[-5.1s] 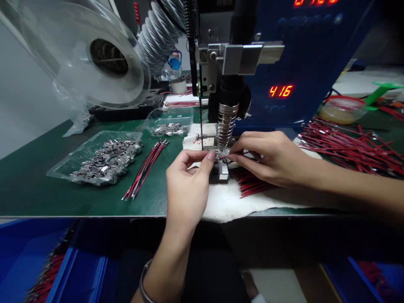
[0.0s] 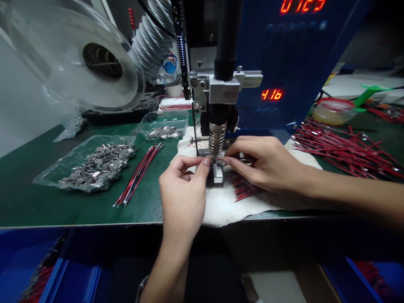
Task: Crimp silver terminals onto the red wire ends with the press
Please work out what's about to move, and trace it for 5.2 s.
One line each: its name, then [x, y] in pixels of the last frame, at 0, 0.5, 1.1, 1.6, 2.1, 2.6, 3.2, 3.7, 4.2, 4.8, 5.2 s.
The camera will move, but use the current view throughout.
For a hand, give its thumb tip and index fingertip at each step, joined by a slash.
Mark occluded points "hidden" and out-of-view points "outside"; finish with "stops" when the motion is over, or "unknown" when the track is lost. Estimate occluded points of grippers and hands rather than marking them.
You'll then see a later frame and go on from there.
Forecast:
red and black wire: [222, 160] [222, 159] [222, 160] [222, 160] [227, 160] [228, 161] [233, 163] hidden hidden hidden hidden
red and black wire: hidden hidden hidden hidden hidden hidden hidden hidden hidden [229, 176] [227, 166]
small silver terminal: [213, 161] [213, 160] [213, 160] [213, 160] [221, 162] [223, 163] hidden hidden hidden hidden hidden
small silver terminal: hidden hidden hidden hidden hidden hidden hidden hidden hidden [100, 139] [193, 142]
left hand: [213, 158]/[206, 164] [213, 158]/[206, 165] [212, 158]/[206, 165] [212, 159]/[205, 164] [203, 156]/[201, 157] [164, 124]/[162, 124] [161, 125]/[157, 126] [105, 151]/[96, 162] [114, 164]/[106, 165] [104, 142]/[104, 146] [194, 144]/[190, 146]
right hand: [227, 161]/[227, 163] [227, 161]/[227, 163] [228, 161]/[227, 163] [228, 161]/[227, 162] [235, 162]/[229, 161] [237, 161]/[234, 161] [241, 164]/[241, 166] [313, 145]/[311, 140] unknown

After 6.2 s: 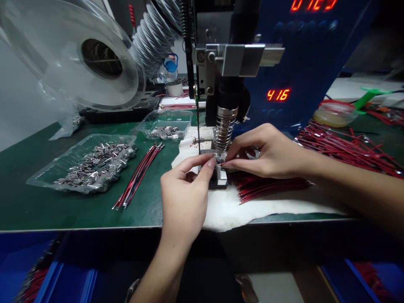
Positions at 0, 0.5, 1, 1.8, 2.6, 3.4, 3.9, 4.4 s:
left hand: [218, 160]/[214, 157] [217, 157]/[209, 159] [217, 162]/[214, 163] [219, 162]/[214, 165] [217, 161]/[213, 164] [213, 160]/[208, 161] stops
right hand: [227, 166]/[228, 165] [232, 164]/[230, 167] [233, 165]/[232, 168] [234, 166]/[233, 169] [233, 166]/[232, 169] [237, 159]/[232, 162] [238, 159]/[233, 162] [240, 160]/[234, 163]

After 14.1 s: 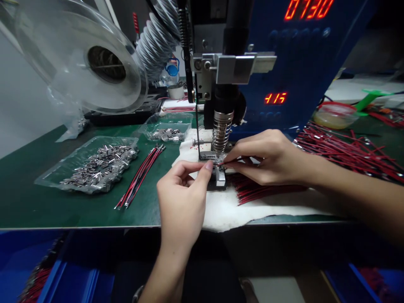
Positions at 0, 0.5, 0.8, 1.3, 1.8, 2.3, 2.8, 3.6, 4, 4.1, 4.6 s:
small silver terminal: [215, 163] [214, 165] [213, 164] [213, 165] [212, 165] [212, 165] [214, 165] [214, 164] [213, 163] [213, 163] [207, 165]
left hand: [213, 163]/[207, 170] [213, 163]/[209, 168] [213, 163]/[208, 168] [212, 163]/[208, 169] [212, 163]/[208, 169] [214, 162]/[208, 171] [214, 164]/[208, 170] [214, 164]/[210, 169] [212, 162]/[210, 170] [211, 161]/[210, 172] [203, 158]/[209, 178]

